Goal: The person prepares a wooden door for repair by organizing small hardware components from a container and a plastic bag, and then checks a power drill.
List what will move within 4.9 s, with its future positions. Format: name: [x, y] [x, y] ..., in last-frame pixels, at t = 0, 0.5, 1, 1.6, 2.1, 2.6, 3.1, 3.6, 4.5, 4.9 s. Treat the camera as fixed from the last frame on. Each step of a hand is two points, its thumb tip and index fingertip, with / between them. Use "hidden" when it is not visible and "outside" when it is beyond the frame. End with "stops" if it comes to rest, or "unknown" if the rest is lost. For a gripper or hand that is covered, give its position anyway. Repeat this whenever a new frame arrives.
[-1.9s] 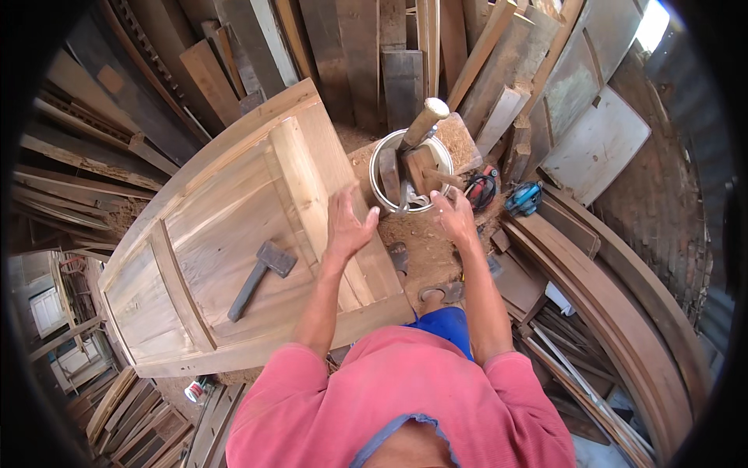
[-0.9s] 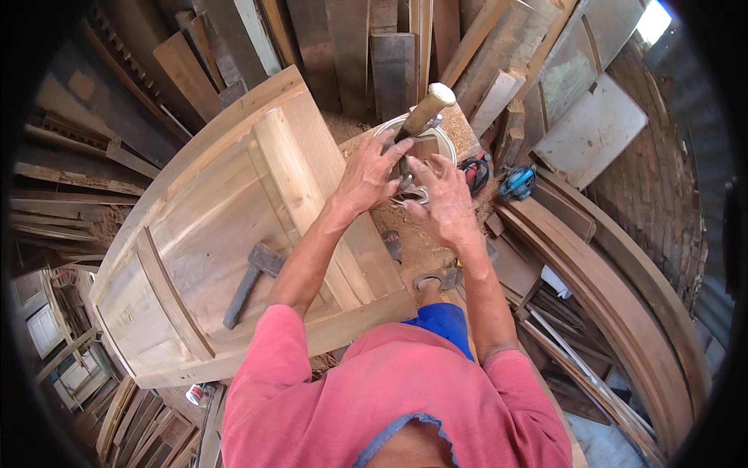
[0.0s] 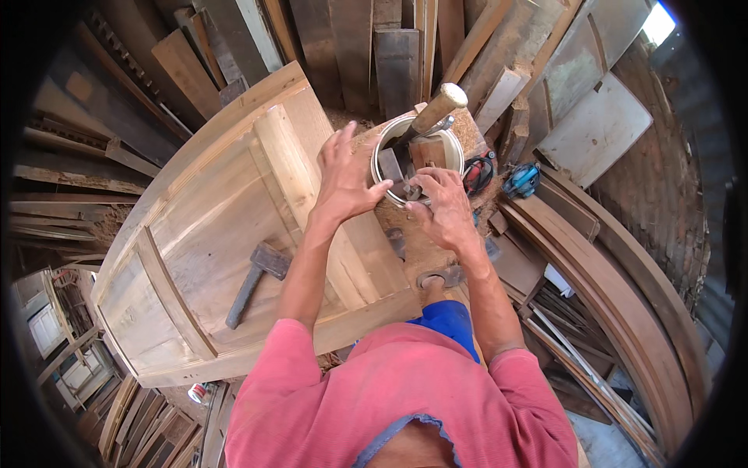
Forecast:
rectangular wooden block: [392, 168] [399, 178] [394, 163] [302, 222] stops
wooden mallet: [428, 156] [428, 156] [428, 156] [428, 156] [428, 156] [428, 156] [444, 147] [405, 122] [290, 184] [275, 188]
large wooden-handled chisel: [434, 113] [434, 113] [434, 113] [434, 113] [408, 215] [393, 188] [393, 179] [428, 210] [423, 211] [425, 136]
left hand: [382, 184]/[373, 136] [397, 164]/[408, 149] [379, 160]/[390, 136] [305, 193]/[302, 187] [405, 222]/[422, 178] [406, 198]/[406, 168] [402, 180]/[398, 164] [355, 191]/[352, 153] [313, 202]/[286, 171] [398, 152]/[399, 133]
right hand: [415, 207]/[416, 184] [420, 199]/[423, 173] [425, 204]/[426, 176] [458, 126]/[478, 99] [430, 215]/[421, 181] [450, 157]/[442, 141] [504, 154]/[499, 146] [466, 168]/[455, 161] [444, 226]/[449, 217] [472, 170]/[467, 164]

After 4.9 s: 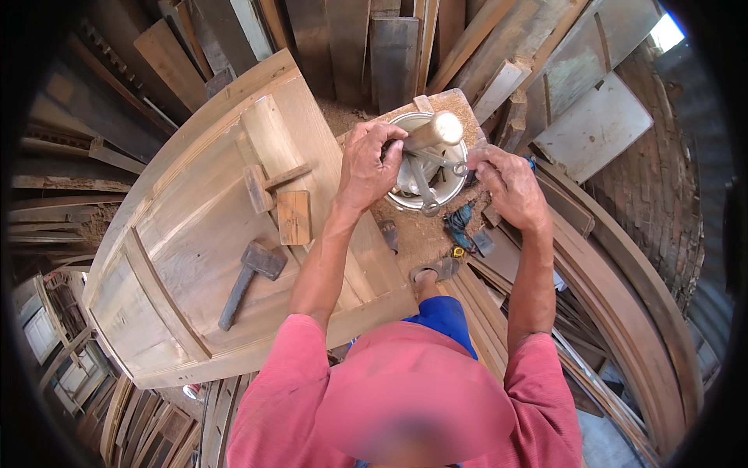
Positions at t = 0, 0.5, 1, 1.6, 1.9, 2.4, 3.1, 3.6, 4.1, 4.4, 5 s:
large wooden-handled chisel: [428, 133] [442, 116] stops
thin metal drill bit: hidden hidden hidden hidden hidden hidden [481, 177] [481, 176] [482, 176] [463, 206] [449, 218]
long metal pincers: [422, 185] hidden hidden hidden hidden hidden hidden [456, 183] [448, 168] [448, 162] [448, 162]
small clear plastic bag: [408, 178] [408, 178] [397, 160] [401, 161] [403, 159] [404, 162] [414, 177] [417, 180] [420, 183] stops
left hand: [399, 151]/[402, 131] [424, 195]/[437, 183] [399, 155]/[411, 136] [397, 154]/[410, 133] [395, 154]/[408, 133] [396, 153]/[407, 131] [413, 217]/[421, 175] [436, 186]/[441, 171] [417, 161]/[410, 151] [423, 183]/[421, 173] [438, 177]/[440, 176]
right hand: [478, 173]/[472, 166] [454, 183]/[451, 183] [429, 189]/[429, 186] [428, 194]/[425, 191] [428, 194]/[426, 190] [427, 187]/[425, 181] [493, 177]/[483, 171] [450, 186]/[449, 183] [455, 193]/[453, 193] [466, 201]/[464, 205] [457, 211]/[456, 216]

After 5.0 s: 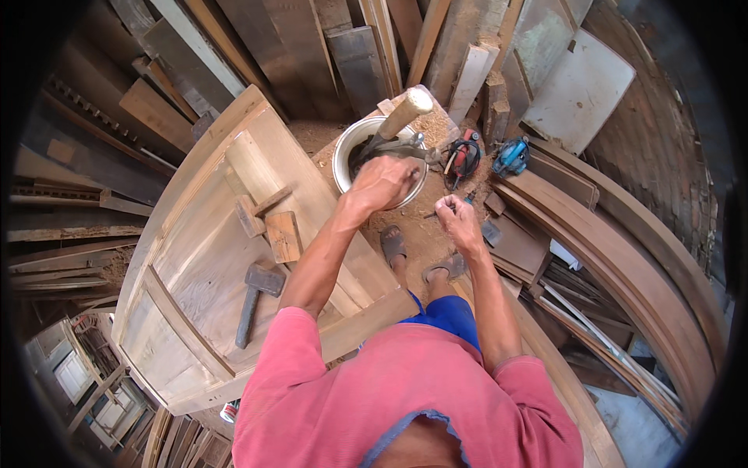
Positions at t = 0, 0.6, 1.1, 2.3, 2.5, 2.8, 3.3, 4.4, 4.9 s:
teal power drill with wrapped cord: [461, 218] [461, 218] [461, 218] [456, 225] [455, 243] [469, 276] [450, 309] [391, 372] [396, 364]
thin metal drill bit: [430, 214] hidden hidden hidden hidden hidden [460, 236] [345, 309] [360, 298]
left hand: [407, 176]/[409, 174] [387, 184]/[383, 165] [455, 267]/[454, 254] [407, 315]/[401, 309] [411, 316]/[405, 308] [475, 291]/[466, 255] [464, 278]/[467, 243] [355, 341]/[392, 322] [366, 334]/[397, 312]
right hand: [437, 206]/[438, 210] [475, 254]/[478, 246] [489, 264]/[483, 262] [455, 218]/[460, 219] [454, 238]/[456, 235] [465, 277]/[465, 273] [454, 296]/[462, 282] [394, 326]/[390, 315] [401, 325]/[400, 318]

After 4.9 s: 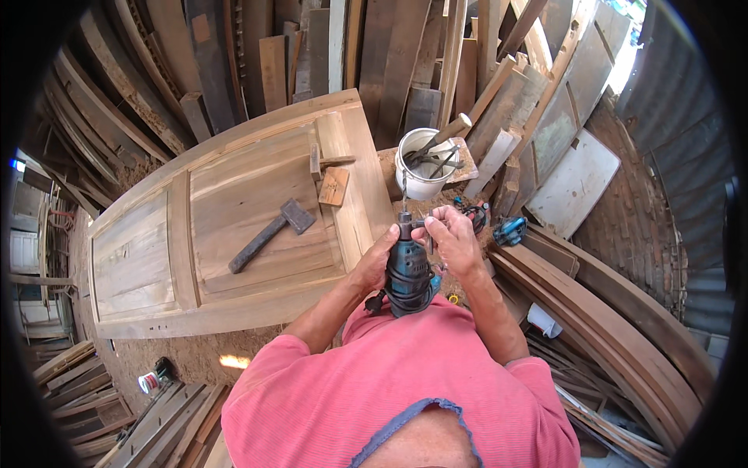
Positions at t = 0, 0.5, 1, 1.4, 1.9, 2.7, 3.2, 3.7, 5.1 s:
teal power drill with wrapped cord: [408, 269] [410, 270] [415, 263] [413, 267] [411, 256] [429, 267] [434, 267] [437, 263] [442, 272]
metal chuck key: [422, 223] [426, 224] [440, 209] [437, 201] hidden hidden [456, 195] [468, 189] [468, 171]
thin metal drill bit: [404, 198] [412, 199] [423, 184] [420, 185] [412, 179] [426, 177] [437, 175] [443, 175] [457, 187]
left hand: [397, 227]/[421, 229] [403, 228]/[423, 230] [419, 208]/[436, 215] [420, 208]/[432, 214] [407, 200]/[428, 205] [415, 195]/[442, 208] [433, 202]/[450, 197] [432, 196]/[454, 191] [450, 208]/[468, 211]
right hand: [430, 217]/[427, 219] [435, 217]/[433, 222] [442, 202]/[441, 207] [433, 197]/[434, 204] [430, 187]/[427, 196] [453, 206]/[443, 169] [467, 183]/[454, 190] [465, 204]/[468, 187] [462, 173]/[453, 180]

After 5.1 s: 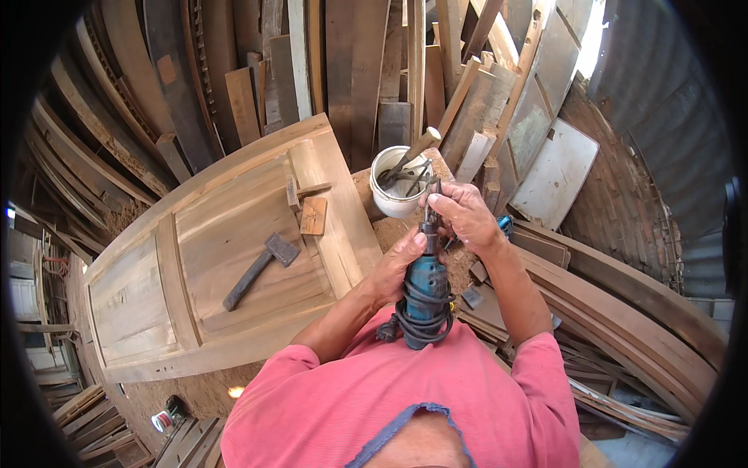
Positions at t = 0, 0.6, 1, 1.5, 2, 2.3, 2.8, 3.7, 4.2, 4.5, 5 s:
metal chuck key: [437, 193] [445, 212] [460, 239] [444, 238] [440, 241] [442, 235] [462, 238] [456, 239] [446, 235] [440, 232] [437, 212]
thin metal drill bit: [428, 211] [422, 216] [418, 214] [414, 210] [412, 210] [406, 210] [425, 216] [433, 214] [424, 215] [425, 211] [406, 218]
left hand: [422, 234]/[443, 232] [413, 241]/[438, 237] [418, 241]/[429, 232] [412, 232]/[434, 230] [405, 228]/[425, 229] [398, 227]/[424, 233] [421, 242]/[434, 237] [428, 231]/[447, 237] [415, 229]/[436, 235] [422, 225]/[436, 235] [412, 227]/[427, 221]
right hand: [430, 196]/[422, 204] [443, 196]/[438, 209] [462, 224]/[450, 215] [448, 251]/[438, 221] [436, 255]/[443, 237] [442, 247]/[453, 246] [464, 246]/[464, 233] [454, 233]/[453, 244] [445, 238]/[440, 219] [450, 229]/[447, 226] [438, 227]/[430, 193]

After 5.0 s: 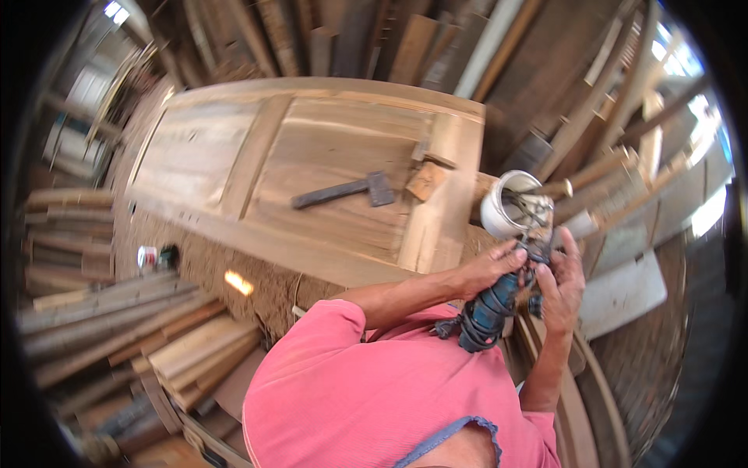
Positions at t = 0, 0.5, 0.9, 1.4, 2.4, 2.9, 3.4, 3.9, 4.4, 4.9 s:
teal power drill with wrapped cord: [492, 307] [468, 321] [477, 305] [483, 314] [482, 322] [499, 342] [505, 332] [472, 298] [473, 286] [486, 297]
metal chuck key: [546, 253] [484, 263] [547, 245] hidden hidden [520, 363] [545, 328] [534, 219] hidden hidden
thin metal drill bit: [519, 240] [502, 234] [487, 229] [527, 247] [519, 264] [541, 299] [536, 285] hidden hidden hidden
left hand: [522, 250]/[531, 255] [472, 252]/[488, 259] [484, 246]/[498, 254] [515, 281]/[518, 276] [511, 263]/[513, 289] [537, 292]/[527, 320] [533, 294]/[524, 310] [482, 255]/[483, 267] [480, 246]/[481, 259] [499, 263]/[497, 275]
right hand: [539, 266]/[549, 234] [498, 268]/[495, 268] [537, 246]/[533, 241] [542, 225]/[531, 231] [508, 320]/[507, 304] [517, 354]/[511, 350] [541, 330]/[544, 327] [528, 218]/[537, 214] [526, 208]/[527, 211] [496, 308]/[498, 290]

